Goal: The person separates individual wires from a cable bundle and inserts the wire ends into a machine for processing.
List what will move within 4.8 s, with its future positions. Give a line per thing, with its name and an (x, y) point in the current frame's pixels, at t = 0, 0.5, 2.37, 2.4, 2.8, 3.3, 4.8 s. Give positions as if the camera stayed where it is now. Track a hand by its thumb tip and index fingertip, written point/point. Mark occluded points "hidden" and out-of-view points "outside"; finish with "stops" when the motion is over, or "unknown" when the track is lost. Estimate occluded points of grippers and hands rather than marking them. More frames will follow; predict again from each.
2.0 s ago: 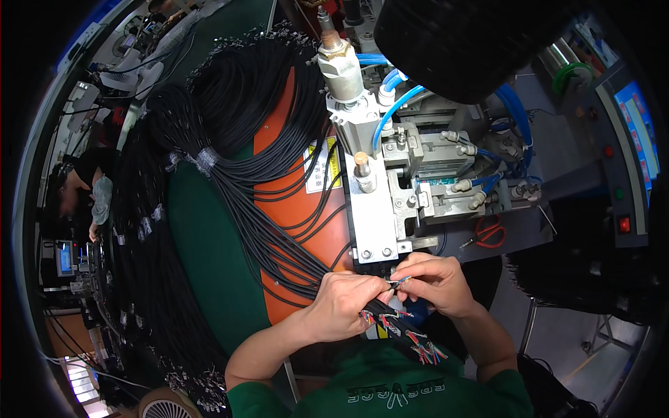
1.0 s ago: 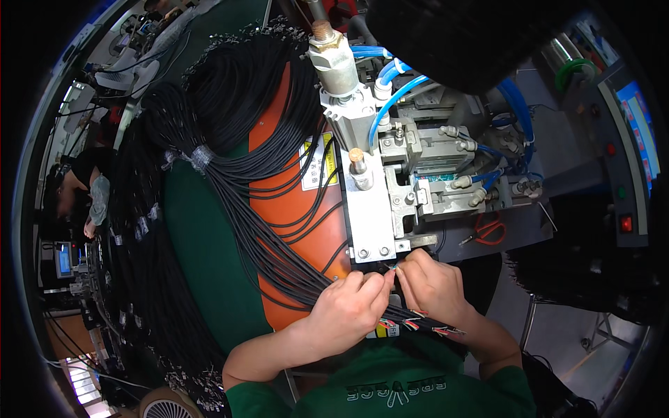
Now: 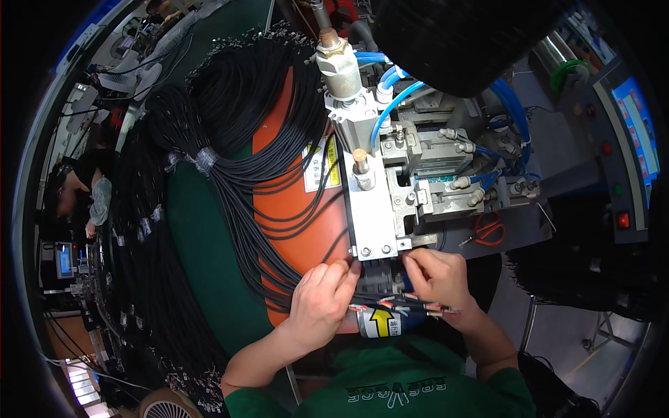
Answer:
single black cable: (353, 262) (337, 259) stops
single black cable: hidden (388, 288) (387, 287) (387, 288) (389, 285) (388, 275) (349, 263)
left hand: (342, 297)/(358, 272) (373, 320)/(378, 285) (380, 308)/(381, 297) (380, 308)/(381, 296) (374, 312)/(388, 291) (374, 304)/(396, 276) (338, 294)/(351, 268)
right hand: (413, 259)/(412, 256) (405, 283)/(394, 278) (400, 284)/(397, 276) (401, 283)/(398, 275) (401, 282)/(405, 279) (403, 275)/(406, 271) (397, 292)/(396, 274)

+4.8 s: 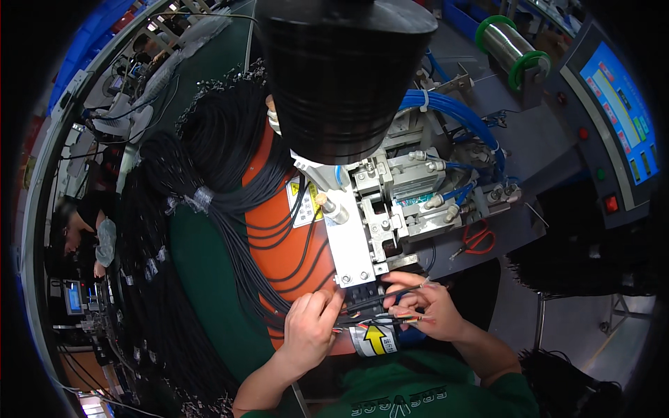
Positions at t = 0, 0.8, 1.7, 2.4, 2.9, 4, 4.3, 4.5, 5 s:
single black cable: (340, 287) (323, 280) stops
single black cable: hidden (383, 302) (381, 301) (379, 297) (378, 289) (345, 291) (327, 285) stops
single black cable: hidden hidden hidden hidden hidden hidden (358, 310) (368, 308) (379, 300)
left hand: (335, 317)/(344, 292) (363, 323)/(372, 300) (372, 328)/(377, 301) (363, 323)/(373, 292) (363, 320)/(376, 292) (337, 316)/(345, 296) (348, 326)/(344, 308) (336, 330)/(349, 310) (371, 314)/(369, 302)
right hand: (389, 310)/(386, 293) (396, 296)/(387, 289) (396, 299)/(382, 292) (393, 295)/(399, 293) (393, 294)/(394, 290) (391, 285)/(395, 283) (382, 324)/(367, 299) (393, 308)/(382, 292) (396, 297)/(385, 291)

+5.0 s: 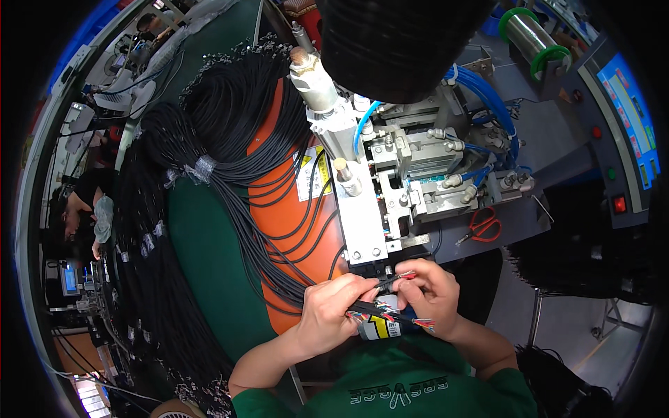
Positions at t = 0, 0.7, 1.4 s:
left hand: (377, 296)/(376, 283) (382, 306)/(381, 290) (372, 316)/(378, 303)

